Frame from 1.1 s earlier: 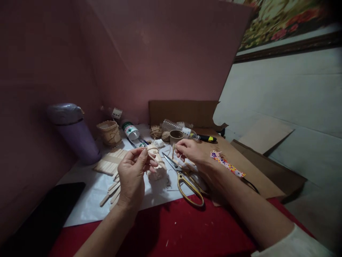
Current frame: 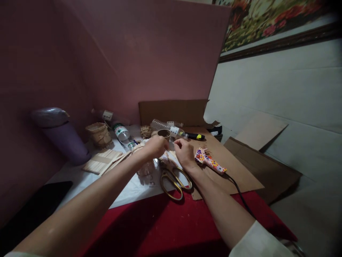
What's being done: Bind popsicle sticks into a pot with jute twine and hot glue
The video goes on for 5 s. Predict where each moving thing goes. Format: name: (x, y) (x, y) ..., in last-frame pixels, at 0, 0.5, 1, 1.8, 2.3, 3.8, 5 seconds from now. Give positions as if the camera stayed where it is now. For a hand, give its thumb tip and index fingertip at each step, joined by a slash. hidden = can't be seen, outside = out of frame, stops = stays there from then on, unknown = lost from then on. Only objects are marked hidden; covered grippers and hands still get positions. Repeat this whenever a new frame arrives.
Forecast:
small wooden stick piece: (172, 143) (172, 144) (163, 149) (150, 163) stops
left hand: (162, 149)/(167, 150) (167, 150)/(168, 153) (165, 149)/(165, 154) (154, 164)/(152, 167) (152, 163)/(148, 167) (150, 163)/(148, 165) (153, 164)/(149, 168)
right hand: (175, 144)/(173, 145) (175, 147)/(171, 146) (163, 147)/(163, 150) (152, 163)/(153, 166) stops

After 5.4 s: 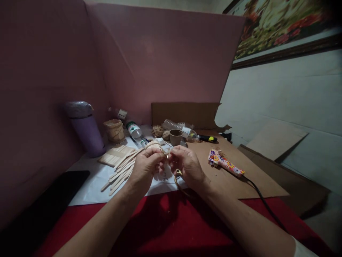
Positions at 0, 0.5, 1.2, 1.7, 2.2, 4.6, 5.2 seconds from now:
popsicle stick pot tied with twine: (160, 168) (160, 168) (160, 168) (160, 168) (160, 168) (155, 153) (157, 154)
small wooden stick piece: (167, 155) (168, 154) (168, 155) (168, 155) (176, 151) hidden hidden
left hand: (167, 155)/(163, 157) (169, 153)/(166, 157) (170, 155)/(166, 160) (170, 158)/(165, 161) (157, 150)/(152, 151) (154, 145)/(149, 148) (157, 153)/(149, 148)
right hand: (172, 150)/(171, 155) (168, 153)/(171, 158) (168, 156)/(171, 160) (167, 158)/(172, 160) (176, 149)/(179, 152) (165, 162)/(160, 157) (162, 170)/(164, 152)

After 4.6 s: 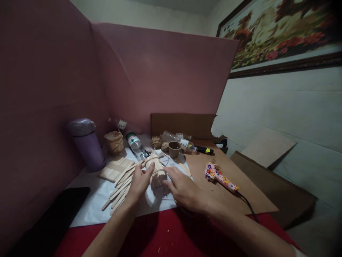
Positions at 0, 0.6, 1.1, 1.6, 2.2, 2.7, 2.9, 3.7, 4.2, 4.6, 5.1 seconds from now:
left hand: (156, 163)/(150, 164) (159, 171)/(150, 163) (163, 172)/(151, 160) (160, 168)/(148, 160) (161, 169)/(153, 163) (156, 168)/(148, 164) (159, 168)/(153, 165) (138, 156)/(134, 158) (128, 174)/(130, 175) (129, 180)/(130, 181) (127, 179)/(128, 182)
right hand: (166, 180)/(161, 175) (163, 188)/(165, 170) (166, 189)/(164, 172) (165, 189)/(161, 174) (167, 188)/(161, 171) (165, 186)/(161, 172) (164, 186)/(161, 170) (169, 178)/(169, 167) (175, 174)/(174, 182) (174, 176)/(173, 184) (172, 177)/(171, 184)

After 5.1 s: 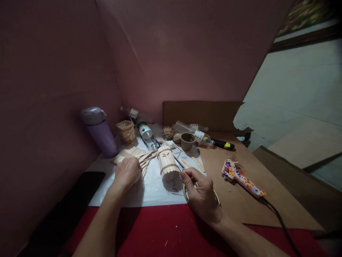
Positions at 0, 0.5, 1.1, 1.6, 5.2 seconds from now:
left hand: (137, 168)/(138, 170) (137, 161)/(139, 164) (137, 163)/(139, 162) (148, 170)/(149, 165) (167, 144)/(169, 143)
right hand: (182, 173)/(181, 180) (183, 173)/(181, 180) (170, 199)/(167, 203) (170, 198)/(167, 202) unknown

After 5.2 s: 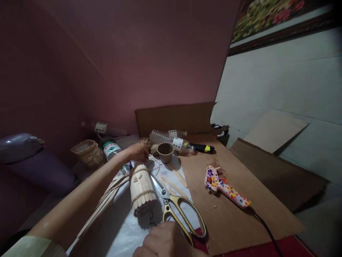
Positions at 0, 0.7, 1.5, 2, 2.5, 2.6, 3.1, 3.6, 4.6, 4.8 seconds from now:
popsicle stick pot tied with twine: (143, 189) (143, 189) (143, 189) (143, 189) (143, 189) (143, 189) (143, 189) (143, 189) (134, 201) (130, 201)
wooden popsicle stick: hidden hidden hidden hidden hidden hidden hidden (119, 157) (120, 182) (123, 180)
left hand: (145, 160)/(147, 159) (133, 146)/(134, 147) (136, 153)/(134, 149) (137, 153)/(135, 149) (140, 152)/(138, 149) (141, 153)/(139, 150) (143, 151)/(140, 150) (122, 160)/(118, 162) (126, 184)/(124, 192) (127, 183)/(128, 190)

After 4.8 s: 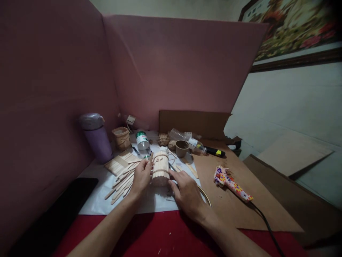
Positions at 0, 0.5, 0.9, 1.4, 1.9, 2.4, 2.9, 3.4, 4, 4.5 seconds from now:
gold-handled scissors: (197, 189) (197, 189) (188, 187) (212, 202) (187, 212) (184, 214) (192, 208) (182, 197) (185, 202) (185, 202)
wooden popsicle stick: (151, 157) (150, 153) (160, 162) (170, 172) (166, 172) (164, 182) (156, 196) (155, 196) (155, 194) (155, 193)
left hand: (155, 159)/(153, 166) (151, 159)/(152, 162) (161, 167)/(160, 170) (172, 176)/(168, 179) (169, 174)/(165, 181) (170, 178)/(164, 185) (162, 172)/(160, 180) (162, 172)/(160, 178) stops
right hand: (172, 180)/(167, 170) (186, 180)/(188, 185) (195, 199)/(190, 187) (215, 191)/(199, 192) (178, 212)/(178, 211) (184, 224)/(170, 212) (199, 216)/(194, 210) (186, 204)/(185, 194) (197, 179)/(195, 182) (195, 182)/(193, 185)

